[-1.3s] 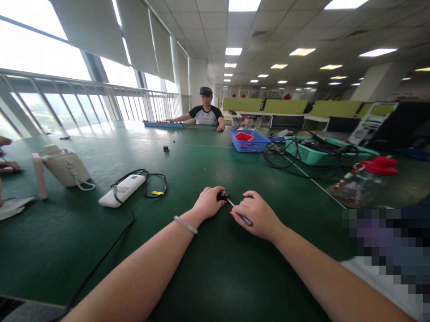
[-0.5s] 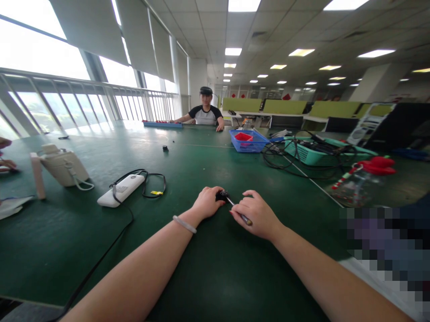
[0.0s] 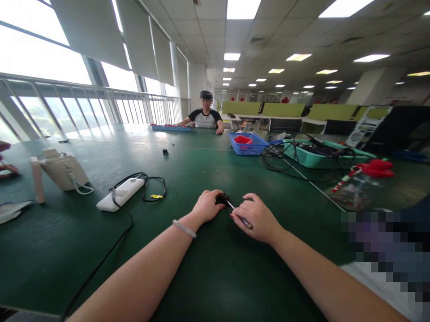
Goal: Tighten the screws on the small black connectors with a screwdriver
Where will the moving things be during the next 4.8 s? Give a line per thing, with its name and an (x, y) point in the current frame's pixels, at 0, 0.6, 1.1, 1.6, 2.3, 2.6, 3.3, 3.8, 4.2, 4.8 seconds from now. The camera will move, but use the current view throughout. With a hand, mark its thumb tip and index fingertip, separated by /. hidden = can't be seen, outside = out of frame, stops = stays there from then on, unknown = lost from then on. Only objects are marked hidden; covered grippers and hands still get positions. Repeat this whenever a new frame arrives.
small silver screwdriver: (241, 216) (243, 213) (246, 206) (250, 199) (247, 202) (249, 198) (247, 197) (249, 201) (244, 204) (243, 202)
right hand: (233, 214)/(235, 219) (235, 210)/(236, 216) (239, 204)/(237, 210) (245, 195)/(245, 200) (243, 198)/(242, 204) (245, 195)/(244, 200) (245, 193)/(243, 200) (245, 194)/(244, 204) (239, 202)/(238, 207) (238, 200)/(237, 204)

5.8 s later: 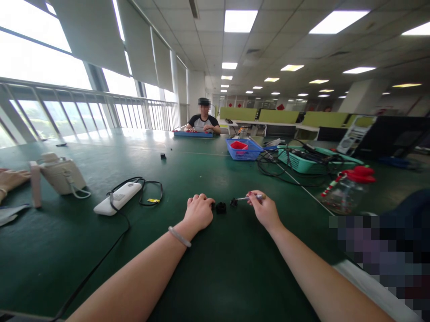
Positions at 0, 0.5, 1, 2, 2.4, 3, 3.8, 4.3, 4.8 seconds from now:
black connector housing: (220, 207) (225, 210) (206, 244) (163, 261) (164, 260) (166, 263) (161, 267) (165, 269) (166, 271)
small black connector insert: (234, 203) hidden hidden (147, 265) hidden hidden hidden hidden hidden
left hand: (211, 205)/(215, 203) (231, 215)/(232, 206) (212, 252)/(213, 242) (151, 257)/(155, 241) (158, 261)/(162, 252) (164, 266)/(177, 254) (143, 259)/(155, 239) (159, 272)/(176, 253) (162, 281)/(177, 248)

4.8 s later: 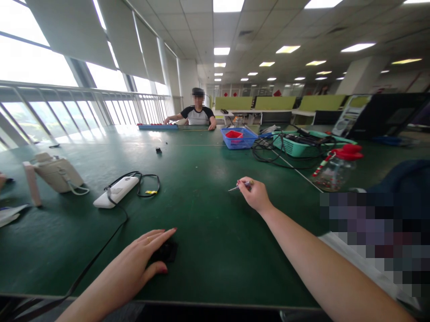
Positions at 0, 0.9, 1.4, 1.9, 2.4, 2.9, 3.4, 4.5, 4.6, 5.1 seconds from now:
small silver screwdriver: (241, 186) (238, 183) (231, 196) (226, 205) (229, 197) (225, 202) (230, 193) (230, 194) (230, 196) (227, 197)
black connector housing: (166, 251) (218, 190) (215, 190) stops
left hand: (163, 259)/(174, 231) (218, 193)/(220, 187) (218, 195)/(218, 186) stops
right hand: (239, 182)/(237, 188) (236, 183)/(232, 183) (226, 195)/(224, 198) (220, 203)/(222, 205) (223, 195)/(223, 198) (219, 205)/(219, 203) (224, 192)/(225, 196) (226, 192)/(224, 192) (225, 194)/(223, 194) (224, 196)/(223, 198)

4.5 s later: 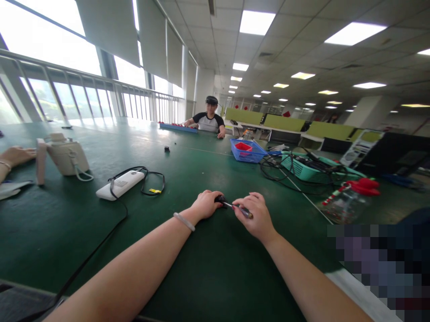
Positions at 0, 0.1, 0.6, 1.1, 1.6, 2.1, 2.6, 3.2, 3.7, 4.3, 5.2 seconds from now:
small silver screwdriver: (239, 208) (239, 211) (236, 211) (237, 211) (237, 212) (235, 212) (240, 208) (244, 203) stops
right hand: (236, 206)/(233, 205) (234, 208)/(231, 207) (232, 210)/(231, 212) (234, 209)/(232, 212) (233, 210)/(232, 213) (233, 210)/(232, 214) (235, 207)/(234, 210) (240, 200)/(239, 204) (243, 198)/(241, 199) (252, 192)/(248, 197) (242, 197)/(241, 204)

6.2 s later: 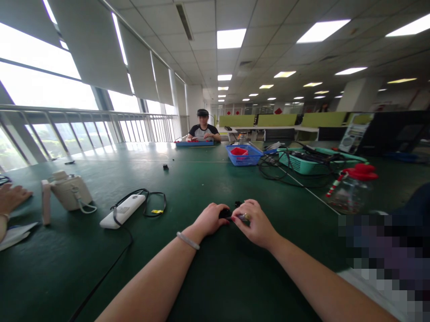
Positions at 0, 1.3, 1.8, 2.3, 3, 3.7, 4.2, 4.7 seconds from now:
small silver screwdriver: (241, 217) (258, 199) (256, 201) (259, 202) (257, 203) stops
black connector housing: (225, 214) (226, 214) (225, 216) (233, 221) (203, 272) (166, 259) (166, 260) (163, 268)
small black connector insert: (238, 204) (238, 204) (238, 204) hidden hidden (152, 258) hidden hidden
left hand: (228, 221)/(229, 210) (224, 211)/(231, 201) (217, 215)/(222, 211) (242, 229)/(239, 212) (201, 280)/(215, 272) (148, 253)/(153, 239) (166, 255)/(171, 246) (145, 276)/(156, 248)
right hand: (233, 217)/(233, 220) (261, 192)/(256, 199) (255, 195)/(252, 199) (262, 192)/(260, 200) (260, 194)/(256, 202) (260, 194)/(257, 201) (257, 195)/(255, 202) (256, 195)/(253, 203)

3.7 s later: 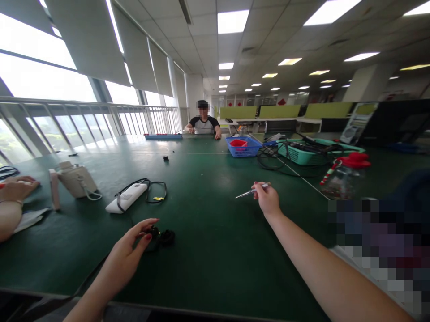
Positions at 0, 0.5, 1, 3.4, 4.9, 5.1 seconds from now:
small silver screwdriver: (253, 191) (251, 191) (250, 192) hidden hidden (273, 162)
black connector housing: (167, 237) (167, 238) (165, 246) (217, 247) (221, 218) (222, 210)
left hand: (150, 232)/(155, 220) (167, 235)/(172, 227) (149, 252)/(158, 229) (218, 251)/(225, 243) (220, 222)/(223, 214) (222, 214)/(223, 207)

